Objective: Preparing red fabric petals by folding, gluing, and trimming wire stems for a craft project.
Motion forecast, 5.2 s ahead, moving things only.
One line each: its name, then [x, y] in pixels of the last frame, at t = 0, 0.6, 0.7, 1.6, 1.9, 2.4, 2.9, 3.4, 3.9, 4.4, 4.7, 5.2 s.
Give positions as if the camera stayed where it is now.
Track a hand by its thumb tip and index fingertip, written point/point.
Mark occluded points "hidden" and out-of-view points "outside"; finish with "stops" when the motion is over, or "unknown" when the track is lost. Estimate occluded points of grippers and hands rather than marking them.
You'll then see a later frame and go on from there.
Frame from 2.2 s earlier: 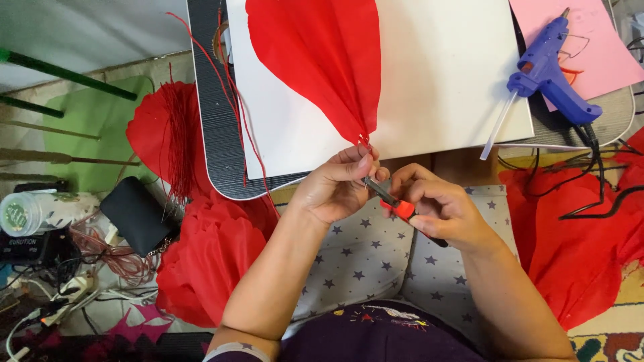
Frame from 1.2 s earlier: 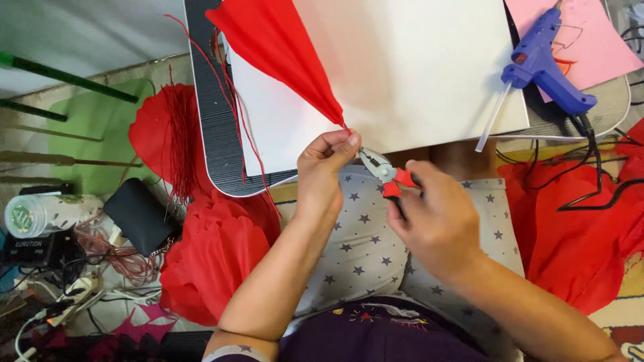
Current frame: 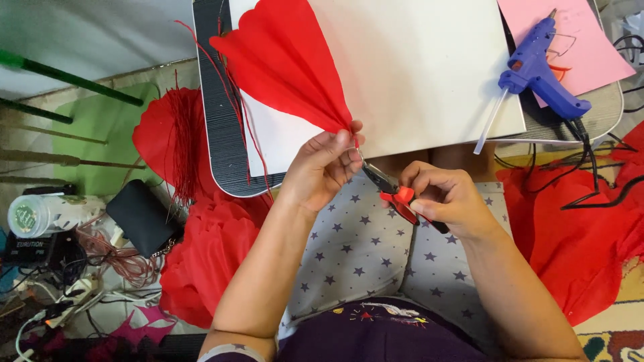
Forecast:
red fabric petal with wire stem: [290, 62] [292, 65] [292, 66] [317, 49] [284, 44] [302, 46] [328, 50] [329, 52] [333, 50] [332, 51] [318, 48] [214, 51]
red and black pliers: [399, 196] [401, 205] [401, 205] [406, 207] [417, 190] [426, 211] [415, 213] [413, 214] [415, 215] [420, 222] [420, 210] [423, 188]
left hand: [340, 133]/[353, 135] [353, 140]/[361, 137] [353, 140]/[362, 138] [360, 143]/[361, 145] [363, 134]/[357, 139] [359, 134]/[365, 134] [362, 142]/[372, 141] [363, 143]/[372, 142] [365, 143]/[373, 142] [370, 149]/[379, 147] [369, 140]/[370, 144] [360, 128]/[356, 128]
right hand: [414, 210]/[420, 208] [423, 217]/[413, 216] [422, 218]/[412, 217] [413, 225]/[420, 222] [416, 196]/[430, 204] [443, 225]/[436, 224] [435, 232]/[423, 227] [436, 231]/[425, 227] [433, 233]/[432, 227] [441, 244]/[431, 234] [420, 232]/[436, 229] [427, 205]/[438, 208]

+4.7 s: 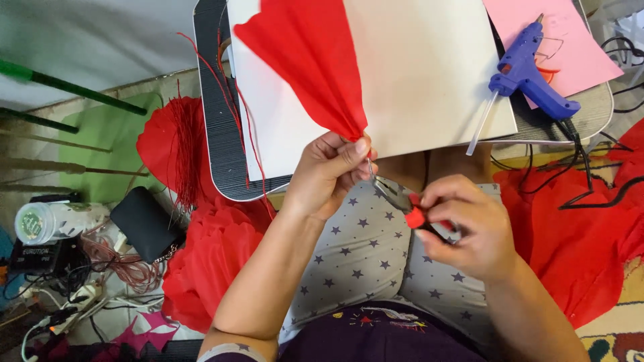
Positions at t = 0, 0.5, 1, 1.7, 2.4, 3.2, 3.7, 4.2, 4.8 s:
red fabric petal with wire stem: [310, 55] [211, 61] [324, 55] [333, 59] [351, 58] [194, 64] [317, 55] [334, 55] [325, 52]
red and black pliers: [414, 210] [416, 188] [410, 217] [408, 219] [408, 218] [418, 198] [412, 216] [412, 218] [408, 213]
left hand: [362, 143]/[363, 147] [353, 130]/[350, 131] [355, 149]/[364, 149] [361, 154]/[371, 152] [368, 153]/[377, 153] [344, 128]/[342, 128] [365, 149]/[374, 146] [366, 149]/[377, 146] [365, 144]/[368, 145]
right hand: [414, 231]/[430, 228] [419, 204]/[430, 207] [432, 237]/[431, 230] [429, 241]/[427, 231] [430, 234]/[432, 230] [416, 211]/[428, 209] [429, 238]/[427, 228] [434, 242]/[434, 231] [412, 232]/[425, 229]

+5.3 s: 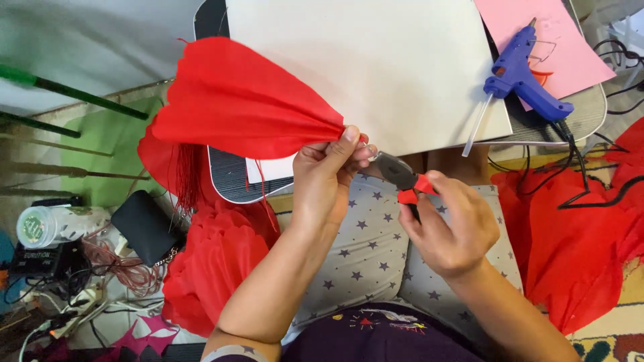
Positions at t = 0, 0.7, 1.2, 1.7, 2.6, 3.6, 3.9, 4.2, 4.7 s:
red fabric petal with wire stem: [241, 101] [322, 62] [329, 61] [325, 58] [207, 67] [297, 57] [300, 58] stops
red and black pliers: [411, 184] [407, 219] [405, 218] [404, 217] [411, 189] [402, 213] [403, 213] [407, 215] [406, 219]
left hand: [351, 131]/[355, 137] [358, 148]/[367, 150] [363, 151]/[369, 151] [361, 151]/[372, 149] [353, 133]/[349, 133] [353, 143]/[361, 139] stops
right hand: [407, 198]/[421, 199] [428, 242]/[430, 232] [423, 238]/[426, 230] [425, 229]/[419, 230] [403, 205]/[422, 205] [422, 232]/[425, 228] [420, 230]/[425, 228] [424, 231]/[425, 226] [426, 240]/[426, 234]

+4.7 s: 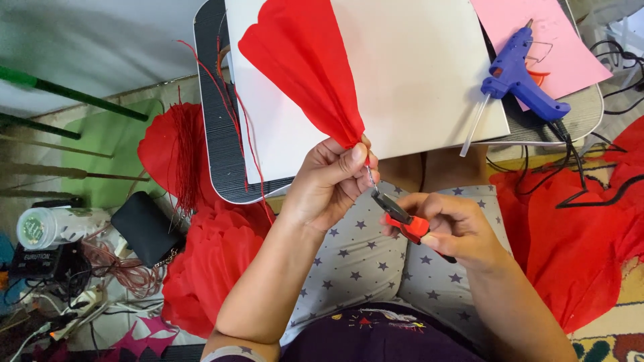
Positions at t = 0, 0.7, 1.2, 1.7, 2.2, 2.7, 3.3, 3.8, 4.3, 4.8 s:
red fabric petal with wire stem: [307, 62] [244, 74] [289, 78] [285, 82] [278, 106] [286, 93] [305, 93] [311, 82] [315, 81] [316, 80]
red and black pliers: [408, 221] [423, 168] [416, 65] [429, 57] stops
left hand: [357, 147]/[365, 144] [364, 142]/[363, 147] [357, 153]/[349, 164] [314, 159]/[308, 137] [334, 179]/[331, 157] [335, 150]/[334, 129] [347, 148]/[339, 135] [343, 149]/[345, 117] [343, 156]/[350, 128] [358, 162]/[365, 121]
right hand: [427, 242]/[427, 236] [415, 183]/[436, 184] [420, 78]/[434, 66] [393, 100]/[412, 82] [379, 171]/[375, 157] [380, 164]/[369, 172] [369, 177]/[389, 162] [360, 167]/[360, 157] [376, 170]/[385, 165] [376, 168]/[382, 155]

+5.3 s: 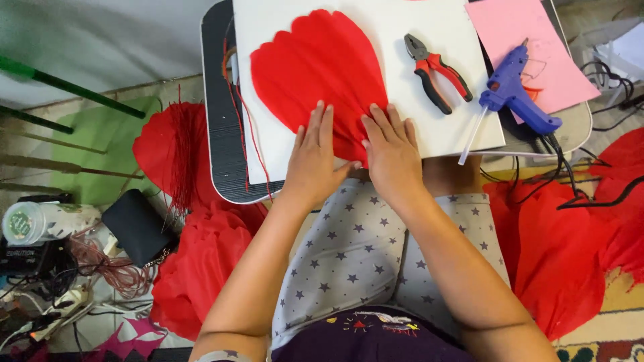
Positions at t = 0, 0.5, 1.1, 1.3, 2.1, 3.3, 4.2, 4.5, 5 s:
blue hot glue gun: [511, 88] [511, 88] [511, 88] [511, 88] [511, 88] [515, 78] [538, 133] [490, 164] [471, 167]
left hand: [356, 163]/[334, 109] [344, 136]/[338, 119] [336, 136]/[351, 111] [345, 126]/[347, 101] [350, 150]/[366, 125] [367, 169]/[378, 129] [360, 174]/[377, 126] [358, 176]/[375, 130] [356, 174]/[379, 134]
right hand: [364, 141]/[365, 118] [367, 144]/[363, 121] [366, 153]/[367, 143] [367, 155]/[364, 144] [371, 159]/[378, 141] [483, 102]/[499, 75] [515, 169]/[546, 129] [496, 195]/[498, 161] [479, 191]/[462, 179]

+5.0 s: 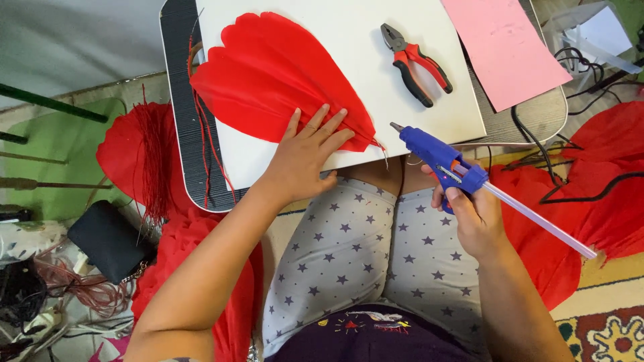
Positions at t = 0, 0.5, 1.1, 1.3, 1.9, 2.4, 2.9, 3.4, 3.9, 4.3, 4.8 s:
blue hot glue gun: [445, 161] [450, 161] [406, 153] [404, 150] [407, 148] [413, 151] [416, 157] [401, 156] [408, 156] [406, 171] [492, 79]
right hand: [454, 185]/[437, 174] [459, 186]/[451, 169] [417, 177]/[415, 157] [413, 170]/[412, 157] [417, 167]/[418, 158] [423, 172]/[424, 164] [426, 180]/[422, 163] [413, 179]/[417, 154] [418, 176]/[421, 156] [417, 196]/[420, 164] [493, 116]/[508, 85]

